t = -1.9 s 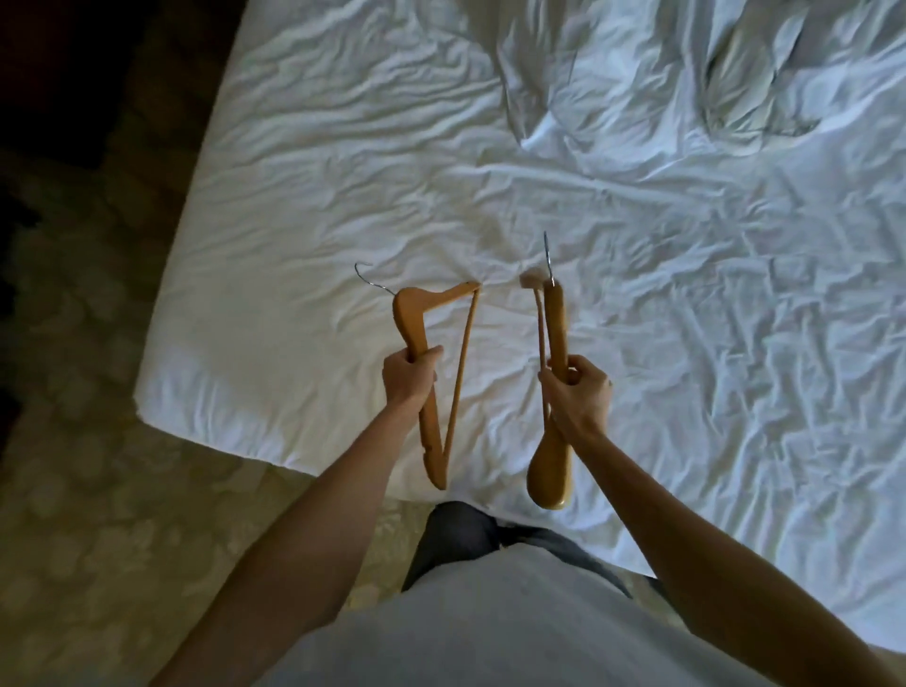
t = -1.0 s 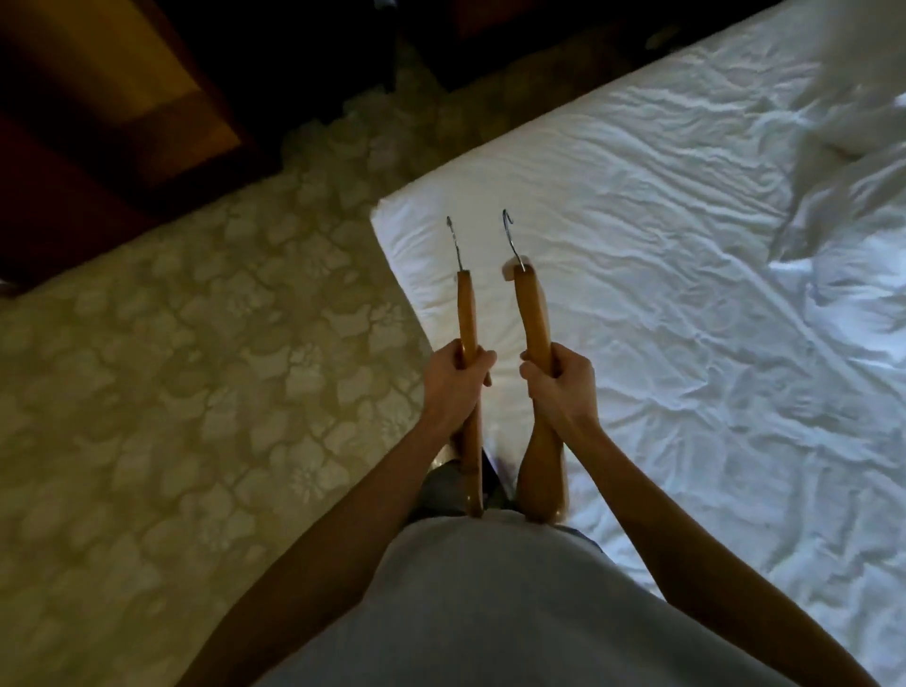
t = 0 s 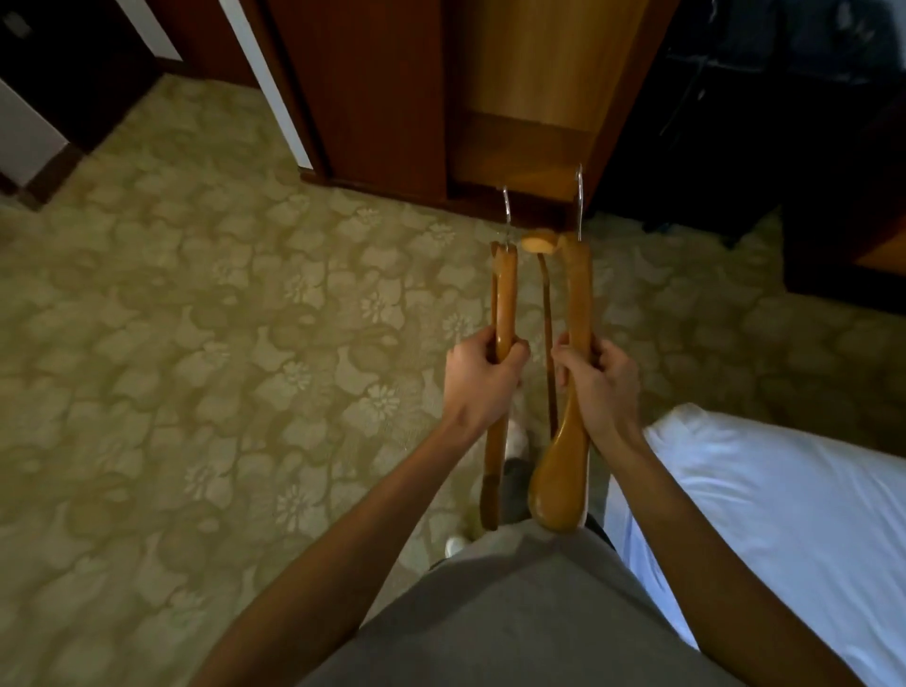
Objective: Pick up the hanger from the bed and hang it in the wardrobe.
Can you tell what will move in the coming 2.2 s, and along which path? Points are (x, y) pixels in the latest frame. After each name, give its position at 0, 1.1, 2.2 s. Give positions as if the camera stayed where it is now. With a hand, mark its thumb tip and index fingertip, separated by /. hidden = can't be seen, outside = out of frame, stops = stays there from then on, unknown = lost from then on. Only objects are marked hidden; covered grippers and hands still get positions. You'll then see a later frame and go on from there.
slim wooden hanger: (503, 347) outside outside
wide wooden suit hanger: (573, 361) outside outside
left hand: (519, 348)/(517, 363) outside outside
right hand: (559, 341)/(554, 349) outside outside

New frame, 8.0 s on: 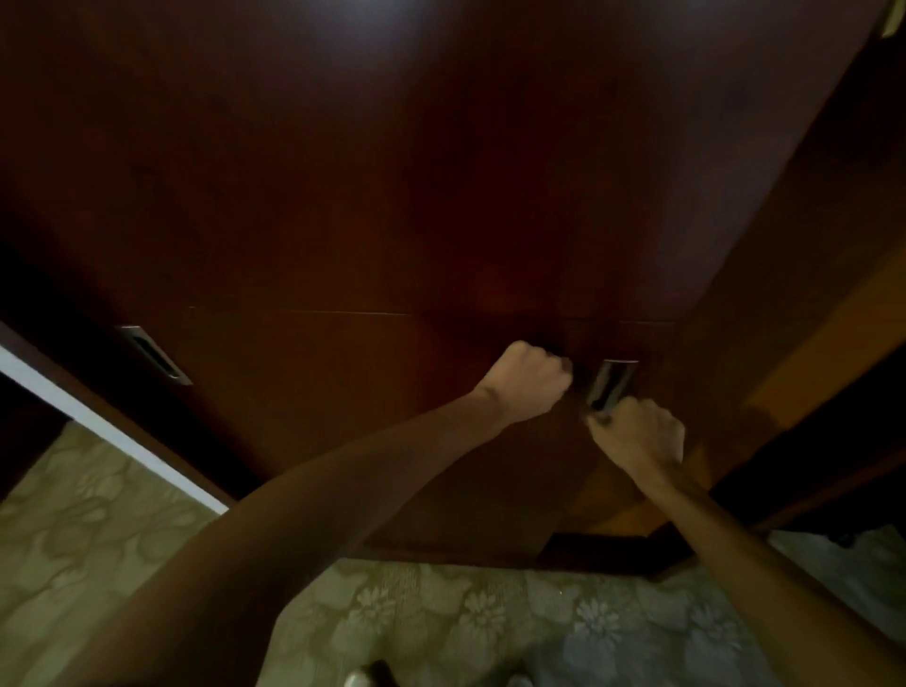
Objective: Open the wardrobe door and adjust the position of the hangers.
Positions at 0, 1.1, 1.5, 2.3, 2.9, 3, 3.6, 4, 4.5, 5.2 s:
dark red sliding wardrobe door: (580, 269) (323, 293) stops
dark red sliding wardrobe door: (241, 269) (142, 279) (139, 281) (156, 274) (183, 278) (189, 274) (256, 270) (330, 270) (420, 280) (493, 285)
left hand: (550, 384)/(536, 384) (138, 361)/(135, 361) (138, 363)/(136, 361) (167, 354)/(156, 362) (211, 349)/(190, 359) (217, 349)/(192, 358) (278, 353)/(251, 361) (346, 356)/(320, 363) (427, 364)/(401, 363) (473, 372)/(475, 370)
right hand: (589, 408)/(615, 435) (208, 363)/(233, 384) (153, 360)/(184, 371) (177, 349)/(204, 356) (233, 353)/(249, 386) (242, 354)/(257, 388) (314, 359)/(328, 393) (373, 364)/(389, 400) (446, 366)/(467, 402) (477, 369)/(504, 399)

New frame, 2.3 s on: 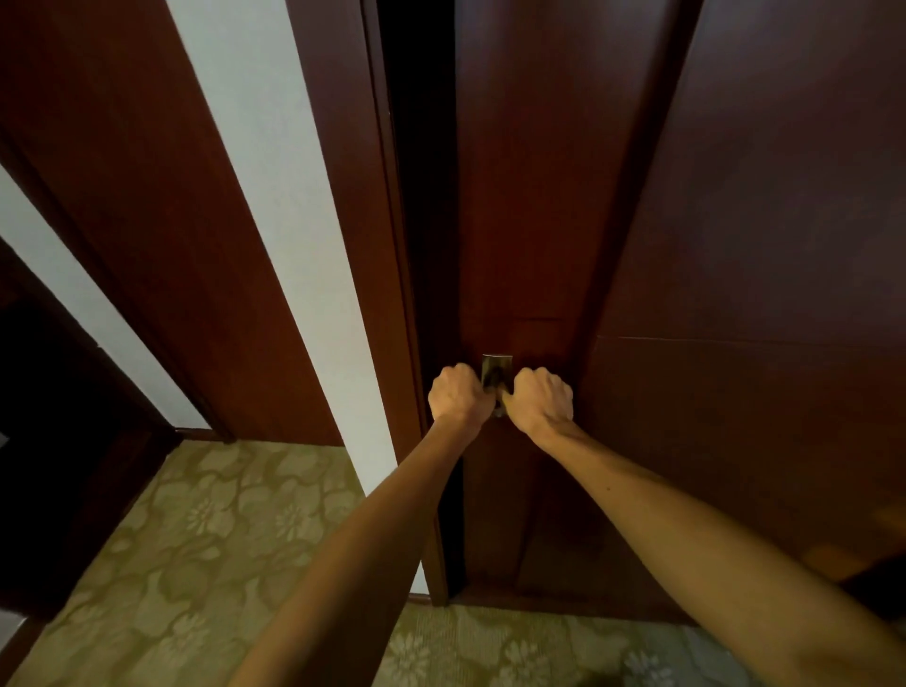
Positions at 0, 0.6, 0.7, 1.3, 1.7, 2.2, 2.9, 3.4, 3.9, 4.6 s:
dark red sliding wardrobe door: (531, 305) (553, 309) (561, 305) (640, 301) (721, 302) (815, 312) (887, 318) hidden hidden hidden
left hand: (488, 386)/(475, 394) (529, 381)/(505, 392) (536, 381)/(511, 390) (606, 385)/(580, 394) (685, 390)/(653, 397) (774, 399)/(734, 398) (817, 407)/(811, 405) (830, 335)/(823, 338) outside outside
right hand: (503, 381)/(521, 389) (573, 386)/(602, 421) (580, 386)/(609, 422) (654, 392)/(685, 428) (721, 398)/(756, 436) (800, 401)/(838, 439) (838, 405)/(878, 437) (876, 332)/outside outside outside

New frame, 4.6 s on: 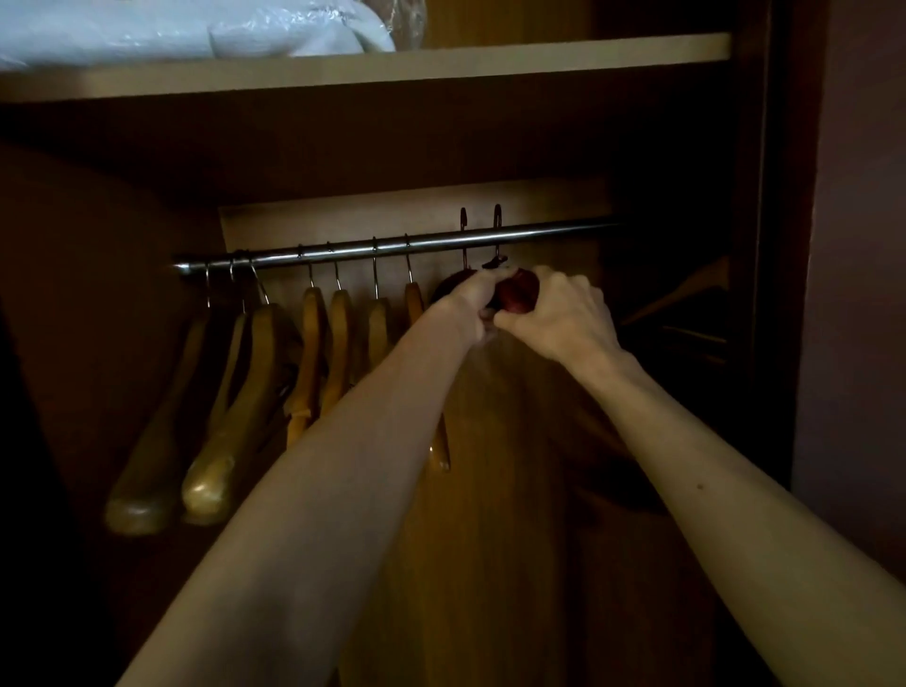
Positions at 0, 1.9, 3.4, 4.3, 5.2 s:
red satin padded hanger: (467, 289) (497, 668) (492, 307) (500, 319) (500, 319)
red satin padded hanger: (514, 289) (528, 654) (540, 318) (529, 311) (547, 329)
reddish-brown wooden hanger: (425, 354) (425, 354) (425, 354) (418, 374) (434, 354)
worn pale wide wooden hanger: (379, 333) (379, 333) (379, 333) (379, 333) (421, 377)
left hand: (521, 275)/(516, 297) (443, 654)/(438, 669) (498, 273)/(500, 295) (432, 284)/(429, 297) (449, 305)/(437, 333)
right hand: (494, 315)/(527, 278) outside (511, 300)/(507, 304) (505, 281)/(522, 264) (393, 405)/(433, 320)

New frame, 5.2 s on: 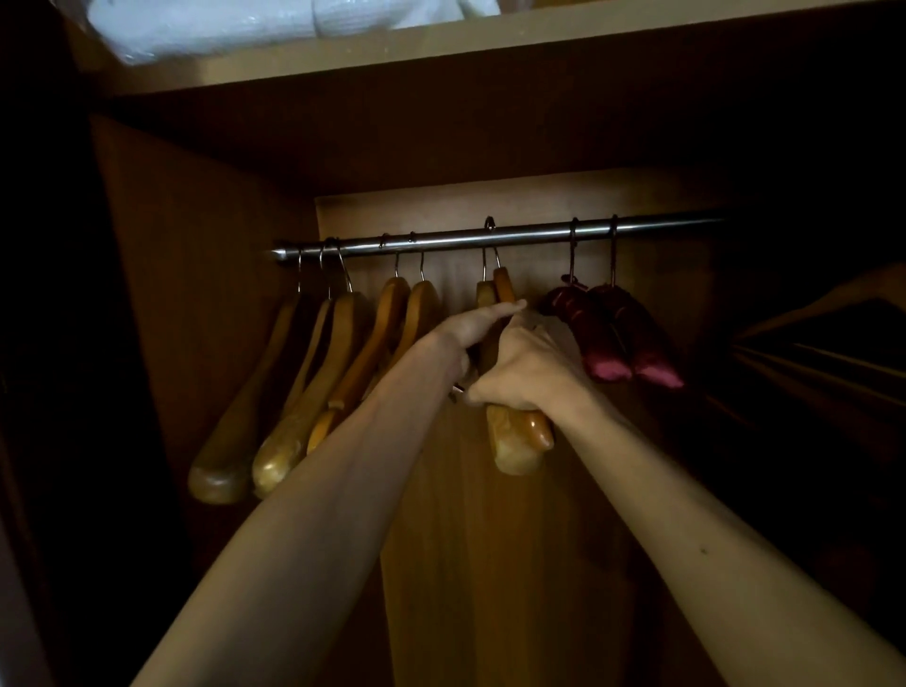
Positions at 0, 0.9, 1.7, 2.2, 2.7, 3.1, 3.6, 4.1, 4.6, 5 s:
reddish-brown wooden hanger: (518, 354) (504, 666) outside outside (583, 607) (535, 403) (509, 348) (504, 371) (500, 356) (500, 356)
worn pale wide wooden hanger: (498, 375) (480, 636) outside outside (658, 553) (596, 397) (556, 349) (561, 384) (561, 385) (597, 380)
wooden hanger with metal clips: (416, 323) (416, 323) (416, 323) (416, 323) (416, 323) (416, 323) (416, 323) (416, 323) (416, 323) (409, 368)
slim notched wooden hanger: (371, 354) (371, 354) (371, 354) (371, 354) (371, 354) (371, 354) (371, 354) (371, 354) (354, 381) (385, 368)
left hand: (538, 302)/(521, 331) (545, 633)/(524, 623) (504, 653)/(481, 626) outside (584, 506)/(568, 506) (539, 342)/(527, 344) (512, 315)/(503, 313) (514, 327)/(505, 334) (406, 279)/(380, 295) (437, 327)/(393, 335)
right hand: (470, 404)/(519, 317) (561, 660)/(570, 578) outside outside (613, 534)/(618, 546) (565, 369)/(567, 390) (529, 321)/(528, 336) (540, 365)/(539, 370) (508, 367)/(538, 330) (345, 389)/(382, 387)

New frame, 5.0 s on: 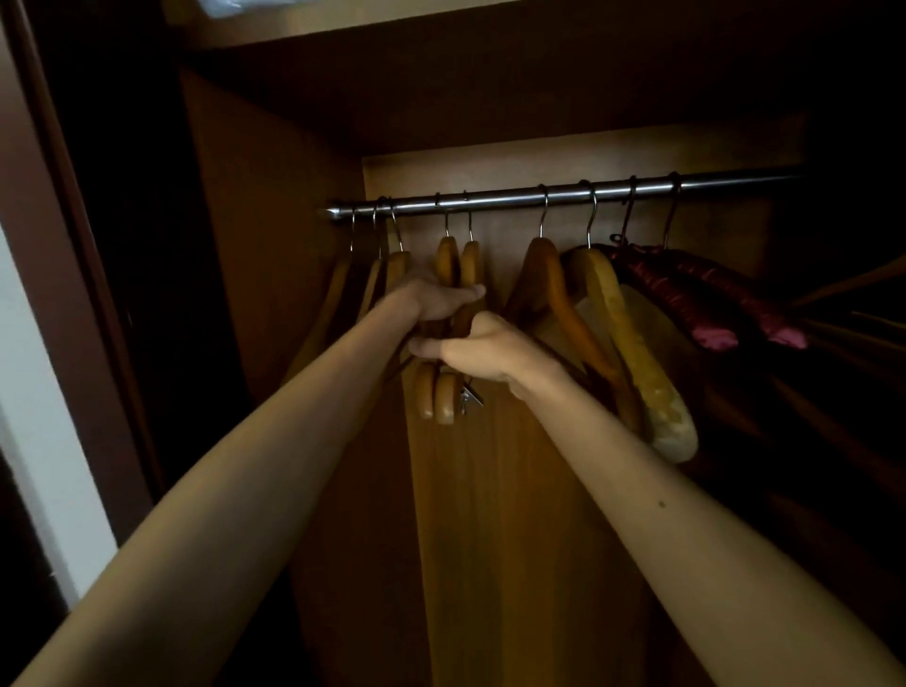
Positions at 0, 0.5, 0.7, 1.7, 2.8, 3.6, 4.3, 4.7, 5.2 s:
wooden hanger with metal clips: (462, 326) (474, 304) (484, 327) (514, 580) (582, 637) (498, 352) (462, 328) (443, 331) (472, 340)
slim notched wooden hanger: (437, 326) (451, 302) (463, 327) (491, 566) (635, 626) (544, 355) (502, 334) stops
left hand: (490, 286)/(444, 295) (494, 273)/(465, 275) (503, 300)/(483, 312) (539, 570)/(526, 567) (562, 553)/(560, 563) (501, 292)/(490, 303) (471, 282)/(467, 287) (465, 273)/(453, 290) (474, 396)/(470, 414)
right hand: (408, 341)/(439, 342) (432, 326)/(447, 318) (448, 347)/(459, 342) (568, 562)/(567, 486) (560, 559)/(563, 556) (500, 311)/(506, 315) (476, 290)/(483, 297) (476, 294)/(485, 299) (545, 413)/(538, 403)

